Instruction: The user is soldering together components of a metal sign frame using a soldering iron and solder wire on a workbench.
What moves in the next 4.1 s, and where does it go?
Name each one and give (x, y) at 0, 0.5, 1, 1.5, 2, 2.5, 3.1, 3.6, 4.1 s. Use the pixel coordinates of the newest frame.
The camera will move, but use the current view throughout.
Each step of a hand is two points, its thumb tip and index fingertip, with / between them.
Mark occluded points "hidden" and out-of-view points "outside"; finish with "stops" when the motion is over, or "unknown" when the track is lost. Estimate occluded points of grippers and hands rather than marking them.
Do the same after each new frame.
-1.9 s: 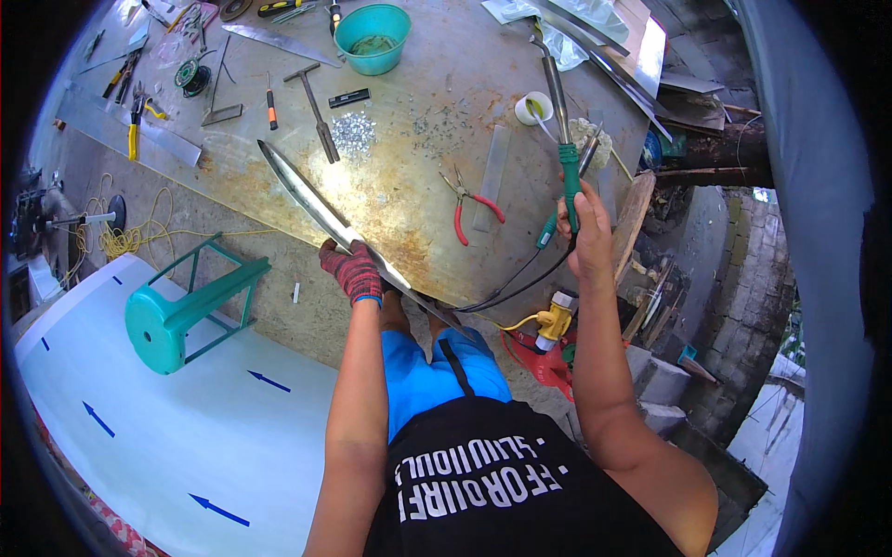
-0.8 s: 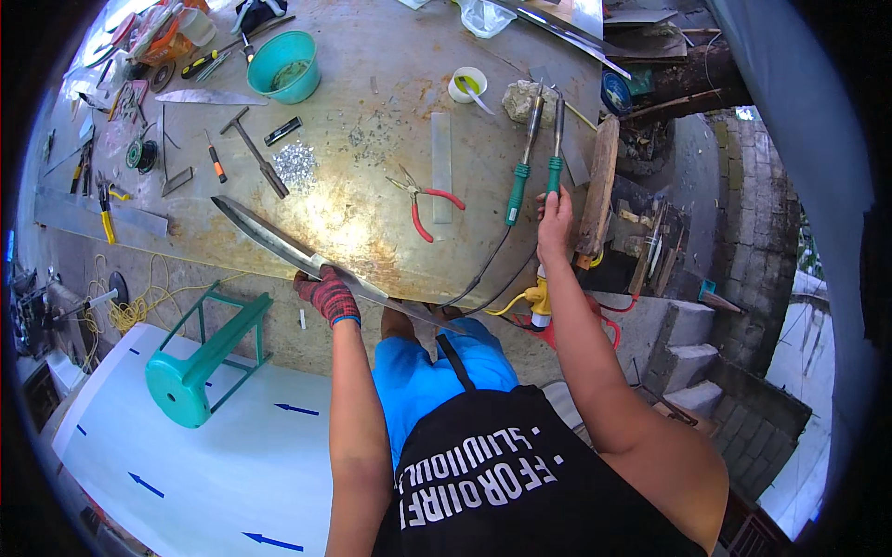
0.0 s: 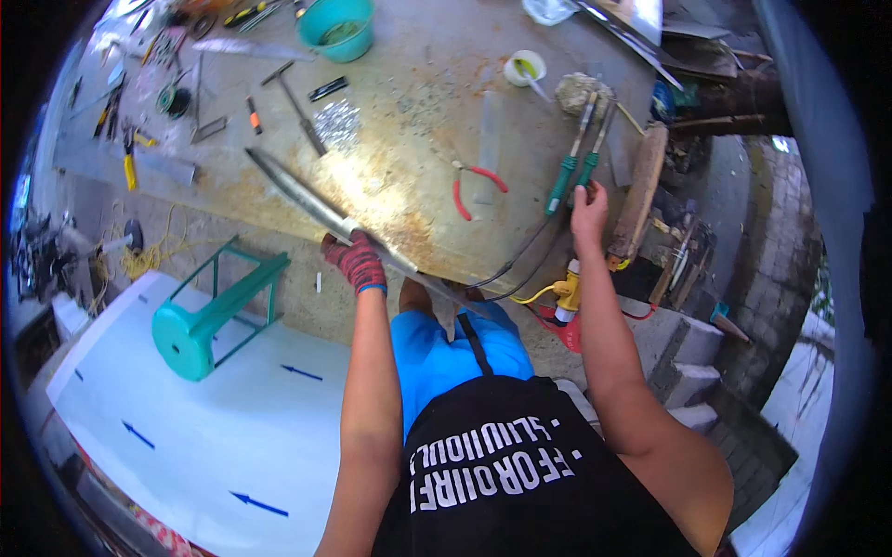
long curved metal sign frame piece: (357, 238) (358, 220) (366, 217) (359, 216) (362, 222) stops
left hand: (355, 229)/(326, 233) (364, 227)/(340, 228) stops
right hand: (581, 185)/(590, 179) (557, 174)/(559, 164) (421, 249)/(395, 238) (419, 254)/(395, 244) (416, 256)/(388, 244) (414, 233)/(391, 222) (388, 129)/(384, 122) (375, 121)/(373, 113) (384, 116)/(383, 109)

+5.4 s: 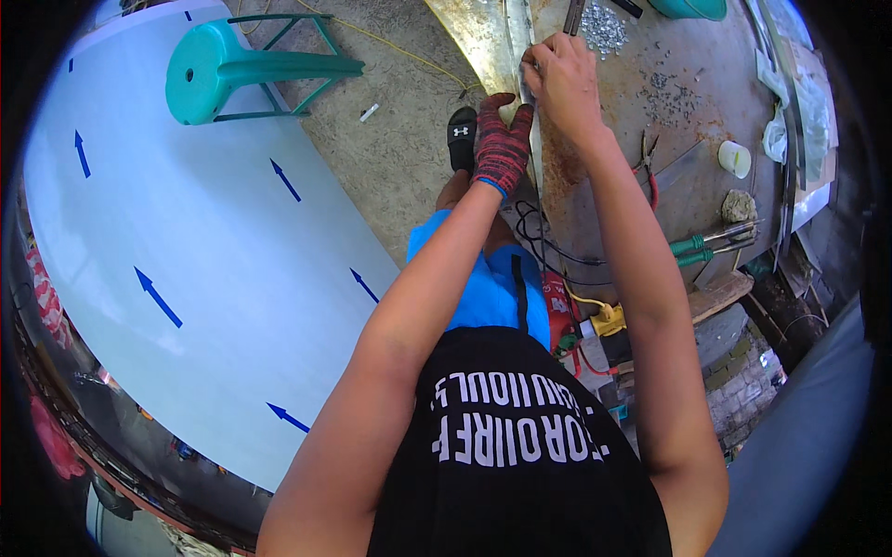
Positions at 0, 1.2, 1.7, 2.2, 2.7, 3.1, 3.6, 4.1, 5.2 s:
long curved metal sign frame piece: (530, 103) (507, 105) (511, 104) (519, 100) (526, 101) (522, 103) (516, 104) (519, 105) (500, 102)
thin flux applicator stick: hidden (736, 180) (750, 189) (733, 157) (571, 69) (551, 65) (557, 71) (547, 69) (769, 252)
left hand: (529, 111)/(509, 100) (500, 103)/(487, 95) (509, 104)/(492, 95) (520, 106)/(502, 97) (526, 105)/(506, 96) (523, 107)/(503, 94) (517, 105)/(498, 94) (521, 106)/(502, 96) (499, 92)/(484, 85)
right hand: (530, 65)/(533, 56) (729, 178)/(731, 186) (750, 180)/(748, 183) (754, 186)/(752, 179) (585, 69)/(589, 61) (555, 61)/(560, 54) (554, 75)/(559, 66) (553, 73)/(556, 62) (761, 257)/(762, 258)

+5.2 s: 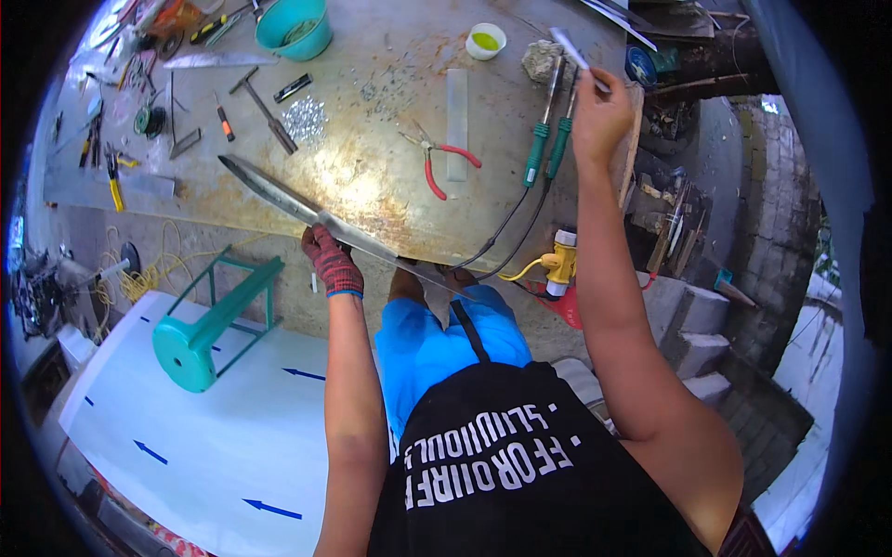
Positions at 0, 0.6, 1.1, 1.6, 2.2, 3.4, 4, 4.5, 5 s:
long curved metal sign frame piece: (326, 226) (314, 232) (306, 237) (297, 242) (319, 220) (330, 203) (326, 209) stops
thin flux applicator stick: (578, 58) (500, 52) stops
wooden-handled hatchet soldering iron: hidden (698, 214) (670, 224) (668, 220) (722, 213) (350, 250) stops
left hand: (314, 225)/(311, 225) (298, 228)/(297, 223) (280, 227)/(296, 221) (273, 233)/(289, 228) (309, 223)/(308, 221) (330, 206)/(320, 209) (325, 215)/(316, 211) stops
right hand: (579, 72)/(585, 69) (521, 78)/(535, 67) (654, 244)/(668, 246) (654, 245)/(661, 246) (699, 229)/(705, 232) (436, 271)/(404, 237) (428, 278)/(402, 239) (425, 284)/(398, 248) (422, 286)/(401, 245)

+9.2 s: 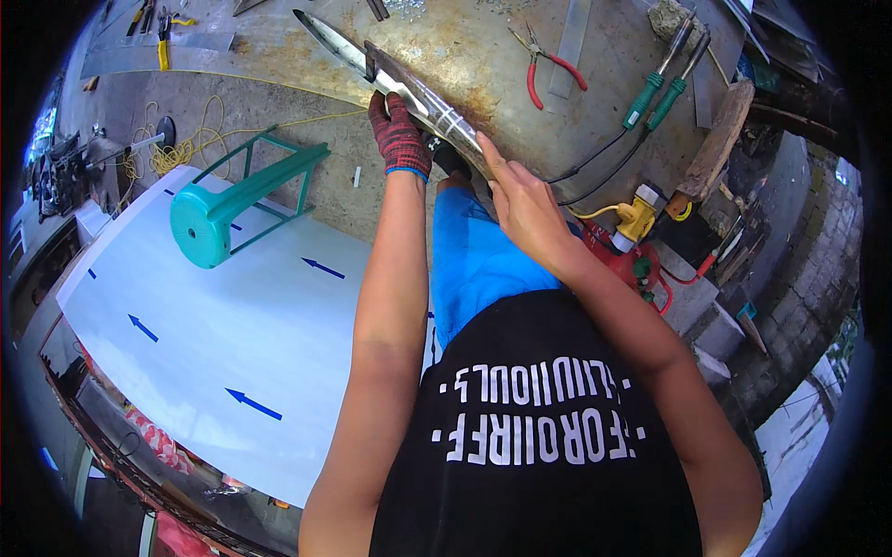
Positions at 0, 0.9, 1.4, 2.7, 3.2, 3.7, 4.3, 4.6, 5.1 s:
long curved metal sign frame piece: (397, 93) (396, 93) (404, 99) (386, 110) (361, 118) stops
wooden-handled hatchet soldering iron: (445, 118) (447, 121) (588, 77) (768, 244) (742, 227) (731, 228) stops
left hand: (393, 94)/(380, 90) (391, 95)/(380, 91) (386, 95)/(375, 90) (364, 99)/(356, 95) (337, 100)/(353, 100) (331, 98)/(351, 100) (330, 97)/(352, 101) (323, 100)/(346, 103) (331, 103)/(352, 104)

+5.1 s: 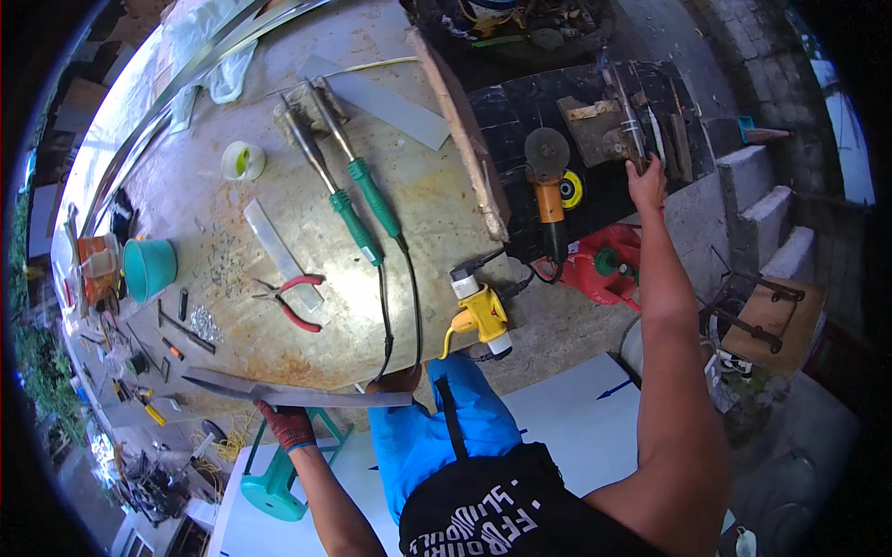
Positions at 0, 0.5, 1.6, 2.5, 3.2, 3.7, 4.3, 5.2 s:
long curved metal sign frame piece: (279, 395) (275, 375) (286, 376) (287, 371) (292, 367) (291, 375) (295, 380) (291, 374)
wooden-handled hatchet soldering iron: (631, 127) (620, 150) hidden hidden hidden hidden hidden hidden
left hand: (254, 403)/(271, 386) (267, 394)/(260, 388) (299, 372)/(285, 369) (292, 369)/(289, 367) (290, 372)/(288, 367) (293, 380)/(290, 378) (304, 385)/(300, 379) (294, 370)/(290, 370)
right hand: (629, 161)/(652, 152) (605, 178)/(614, 164) (327, 385)/(303, 382) (314, 370)/(295, 375) (307, 375)/(286, 379) (314, 373)/(293, 374) (320, 382)/(302, 382) (320, 376)/(301, 381)

